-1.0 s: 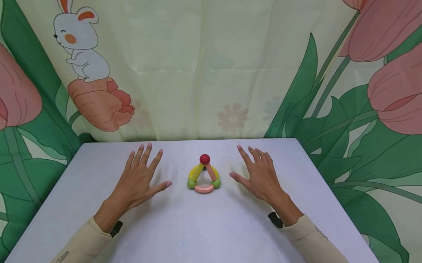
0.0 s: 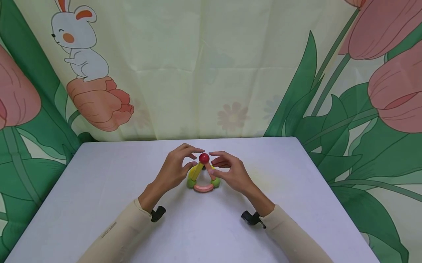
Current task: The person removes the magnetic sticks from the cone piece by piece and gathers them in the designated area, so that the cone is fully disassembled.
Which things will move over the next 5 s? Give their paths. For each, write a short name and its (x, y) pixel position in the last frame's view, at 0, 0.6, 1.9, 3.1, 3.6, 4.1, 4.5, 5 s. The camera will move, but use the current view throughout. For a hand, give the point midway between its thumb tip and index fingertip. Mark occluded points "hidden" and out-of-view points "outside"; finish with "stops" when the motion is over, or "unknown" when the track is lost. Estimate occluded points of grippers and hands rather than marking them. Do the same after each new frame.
red magnetic ball: (204, 159) (204, 159) (193, 155) (139, 156) (138, 157) stops
left hand: (202, 160) (205, 160) (196, 156) (140, 157) stops

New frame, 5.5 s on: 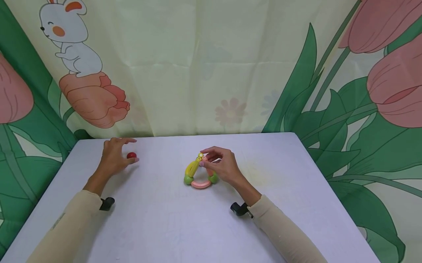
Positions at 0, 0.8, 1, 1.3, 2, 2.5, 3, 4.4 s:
straight yellow magnetic stick: (194, 167) (193, 166) (193, 166) (191, 167) (189, 168) (179, 170) (172, 175) (174, 182)
left hand: (139, 151) (198, 164) (199, 163) (198, 163) (195, 160) (176, 165) (163, 175) (191, 162)

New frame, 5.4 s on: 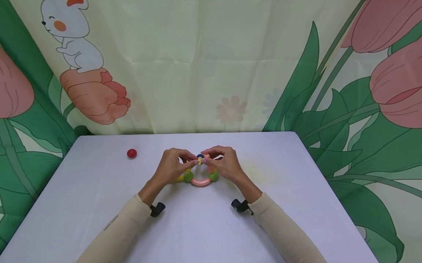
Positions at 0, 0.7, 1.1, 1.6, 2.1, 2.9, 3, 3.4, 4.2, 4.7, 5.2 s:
straight yellow magnetic stick: (200, 161) (201, 168) (201, 170) stops
straight pink magnetic stick: (210, 165) (210, 165) (211, 166) (211, 166) (215, 167) (226, 168) (227, 168) (228, 172) (227, 176) stops
left hand: (200, 162) (200, 176) (201, 180) (203, 179) (203, 179) (203, 181) (203, 182) (204, 182) (202, 180) (188, 177) (173, 181)
right hand: (203, 157) (206, 158) (206, 158) (207, 159) (215, 161) (233, 166) (234, 166) (236, 172) (234, 176) (219, 174) (200, 175)

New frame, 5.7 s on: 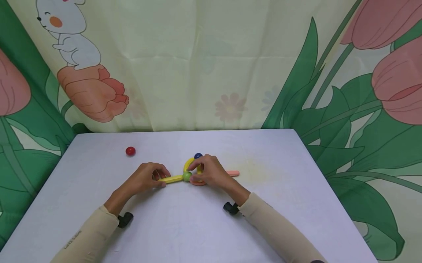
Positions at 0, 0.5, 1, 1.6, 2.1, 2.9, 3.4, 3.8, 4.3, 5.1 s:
straight yellow magnetic stick: (171, 179) (171, 180) (167, 180) (144, 180) (124, 183) (104, 186) stops
left hand: (168, 182) (169, 183) (166, 182) (143, 183) (122, 186) (102, 188) (102, 187) (103, 188) (104, 187) (157, 172)
right hand: (190, 176) (187, 177) (188, 177) (188, 177) (188, 177) (188, 177) (188, 177) (188, 177) (188, 176) (197, 161)

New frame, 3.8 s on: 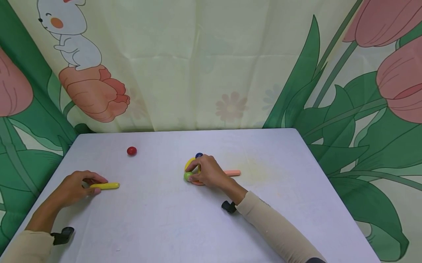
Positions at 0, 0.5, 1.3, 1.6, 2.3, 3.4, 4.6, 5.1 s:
straight yellow magnetic stick: (200, 172) (200, 172) (200, 172) (200, 172) (200, 170) (192, 168) (188, 165) (187, 165)
left hand: (104, 188) (105, 187) (157, 172) (182, 174) (202, 178) (192, 172) (187, 170) (186, 169)
right hand: (189, 177) (189, 177) (198, 161) (201, 157) stops

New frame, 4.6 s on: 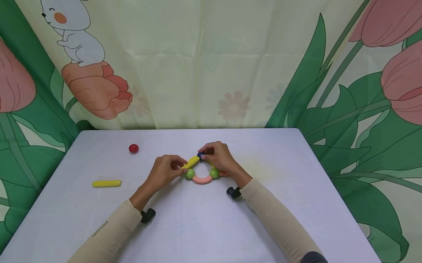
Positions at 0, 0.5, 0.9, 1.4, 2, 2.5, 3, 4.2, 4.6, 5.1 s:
straight yellow magnetic stick: (190, 164) (190, 164) (190, 163) (187, 162) (166, 165) (140, 174) (118, 184) (105, 192) (105, 192) (98, 194)
left hand: (189, 168) (188, 168) (187, 167) (180, 166) (159, 166) (133, 175) (110, 185) (94, 194) (94, 193) (100, 187)

